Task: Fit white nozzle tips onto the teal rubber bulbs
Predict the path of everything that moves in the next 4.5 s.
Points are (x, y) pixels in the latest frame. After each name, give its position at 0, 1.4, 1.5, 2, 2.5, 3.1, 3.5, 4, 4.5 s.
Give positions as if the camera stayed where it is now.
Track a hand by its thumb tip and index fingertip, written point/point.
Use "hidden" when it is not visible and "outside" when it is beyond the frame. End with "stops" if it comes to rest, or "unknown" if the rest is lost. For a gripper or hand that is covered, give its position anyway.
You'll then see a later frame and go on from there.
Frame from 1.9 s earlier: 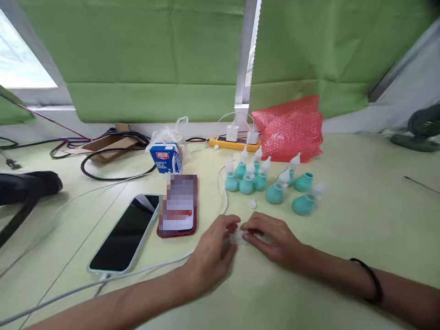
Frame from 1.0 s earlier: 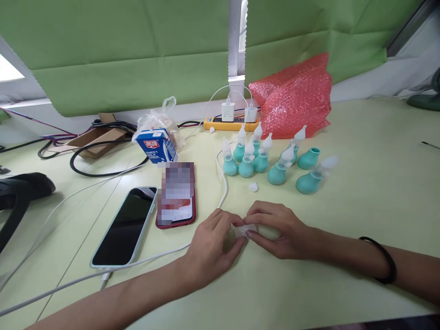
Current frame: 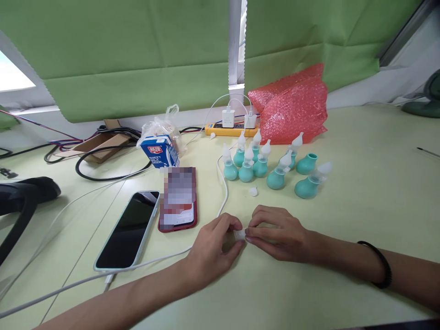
left hand: (238, 241)/(240, 233) (240, 239)/(245, 238) (240, 239)/(245, 238) (240, 241)/(246, 234) (240, 239)/(245, 241) (241, 240)/(248, 241) (240, 241)/(249, 236) (239, 239)/(247, 237) (237, 238)/(247, 228)
right hand: (250, 238)/(249, 238) (255, 240)/(249, 241) (254, 239)/(249, 240) (254, 238)/(250, 241) (254, 239)/(250, 240) (254, 237)/(247, 238) (256, 234)/(250, 235) (295, 192)/(290, 194) (329, 160)/(308, 147)

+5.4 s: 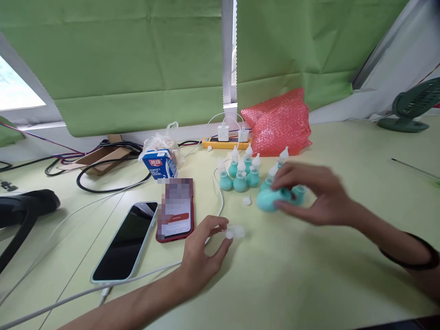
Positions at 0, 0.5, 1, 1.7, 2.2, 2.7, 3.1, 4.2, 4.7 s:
clear plastic connector: (235, 232) (237, 240) (239, 244) stops
teal rubber bulb: (270, 199) (251, 242) stops
left hand: (228, 238)/(230, 230) (230, 250)/(233, 247) (242, 263)/(244, 234) (242, 262)/(243, 243) (243, 261)/(244, 238) (236, 263)/(245, 241) (237, 261)/(246, 240) (239, 261)/(244, 239) (249, 265)/(245, 221)
right hand: (278, 201)/(278, 192) (249, 252)/(239, 226) (246, 252)/(241, 240) (246, 255)/(239, 242) (247, 253)/(239, 241) (246, 253)/(239, 243) (247, 253)/(239, 243) (246, 252)/(241, 240) (248, 255)/(241, 240)

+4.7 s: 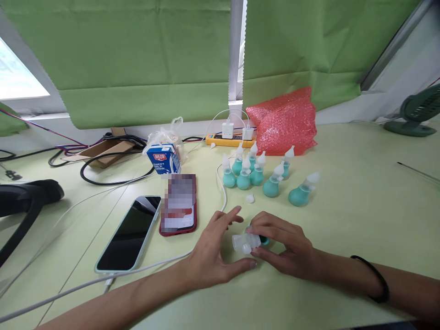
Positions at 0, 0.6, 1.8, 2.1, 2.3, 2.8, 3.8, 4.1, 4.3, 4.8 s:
clear plastic connector: (245, 242) (262, 238) (257, 237) (252, 241) (258, 243) (251, 232) (251, 237) (249, 232) (244, 230) (242, 228)
teal rubber bulb: (263, 239) (228, 239) (227, 239) (229, 242) (229, 244) (223, 235) (226, 240) (224, 236) (220, 232) (219, 234)
white nozzle tip: (250, 198) (250, 198) (250, 198) (250, 198) (250, 198) (250, 198) (250, 198) (250, 198) (250, 198) (259, 214)
left hand: (254, 260)/(251, 217) (238, 250)/(238, 230) (246, 249)/(241, 235) (250, 253)/(245, 237) (251, 258)/(245, 236) (246, 246)/(239, 230) (248, 249)/(242, 231) (244, 242)/(238, 229) (240, 238)/(234, 229) (240, 237)/(236, 228)
right hand: (253, 250)/(248, 235) (271, 246)/(262, 231) (257, 248)/(244, 233) (261, 245)/(246, 243) (255, 256)/(248, 240) (253, 248)/(244, 220) (255, 245)/(248, 236) (252, 224)/(241, 219) (255, 203)/(245, 189) (262, 225)/(259, 214)

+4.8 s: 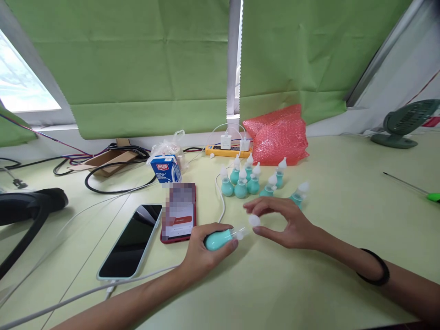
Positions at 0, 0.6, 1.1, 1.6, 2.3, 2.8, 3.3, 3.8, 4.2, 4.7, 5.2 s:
clear plastic connector: (239, 234) (243, 242) (242, 246) (247, 254) (314, 160) (302, 169) (297, 173) (298, 174) (298, 174) hidden hidden
teal rubber bulb: (217, 240) (221, 246) (222, 250) (233, 268) (305, 174) (298, 181) (294, 183) stops
white nozzle tip: (254, 220) (256, 237) (253, 242) (260, 246) (322, 154) (308, 163) (303, 166) stops
teal rubber bulb with clear neck: (295, 200) (295, 200) (295, 200) (295, 200) (295, 200) (295, 200) (295, 200) (295, 200) (295, 200) (293, 202) (289, 191)
white nozzle tip: (303, 187) (303, 187) (303, 187) (303, 187) (303, 187) (303, 187) (303, 187) (303, 187) (303, 187) (303, 184) (304, 175)
left hand: (237, 242)/(234, 234) (242, 249)/(239, 242) (242, 255)/(240, 247) (244, 269)/(251, 251) (244, 275)/(255, 270) (247, 273)/(254, 270) (248, 273)/(253, 271) (249, 274)/(253, 274) (248, 274)/(252, 274) stops
right hand: (256, 230)/(254, 220) (258, 250)/(253, 240) (255, 255)/(254, 249) (256, 251)/(251, 243) (319, 145)/(318, 152) (304, 162)/(307, 170) (306, 159)/(301, 168) (294, 176)/(301, 151) (288, 180)/(301, 158) (290, 183)/(284, 177) (292, 175)/(287, 167)

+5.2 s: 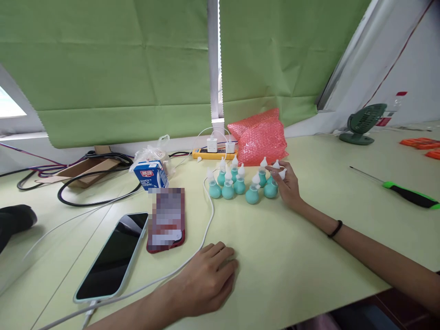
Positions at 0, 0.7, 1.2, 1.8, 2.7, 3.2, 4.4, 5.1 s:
right hand: (272, 174)/(267, 168) (271, 176)/(283, 158) (258, 188)/(257, 172) (258, 190)/(258, 172) (255, 192)/(255, 173) (256, 191)/(261, 175) (262, 182)/(275, 160) (265, 180)/(273, 168)

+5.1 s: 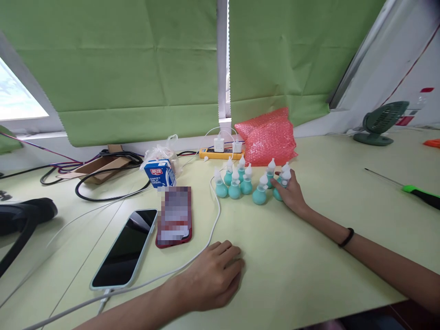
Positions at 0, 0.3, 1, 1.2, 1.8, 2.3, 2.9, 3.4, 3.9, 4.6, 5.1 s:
teal rubber bulb with clear neck: (278, 192) (275, 204) (261, 243) (260, 240) (261, 242) (263, 242) (264, 250) (258, 236) (255, 247) (257, 247) (259, 250)
white nozzle tip: (287, 174) (280, 191) (254, 257) (249, 250) (245, 248) (237, 237) (236, 238) (232, 225) stops
left hand: (244, 274)/(244, 274) (241, 273)/(246, 271) (243, 268)/(246, 245) (244, 268)/(247, 251) (239, 258)/(242, 255) (230, 235)/(237, 252) (229, 235)/(232, 244) (228, 239)/(230, 222) (231, 240)/(239, 234) (231, 253)/(236, 247) (229, 249)/(234, 246)

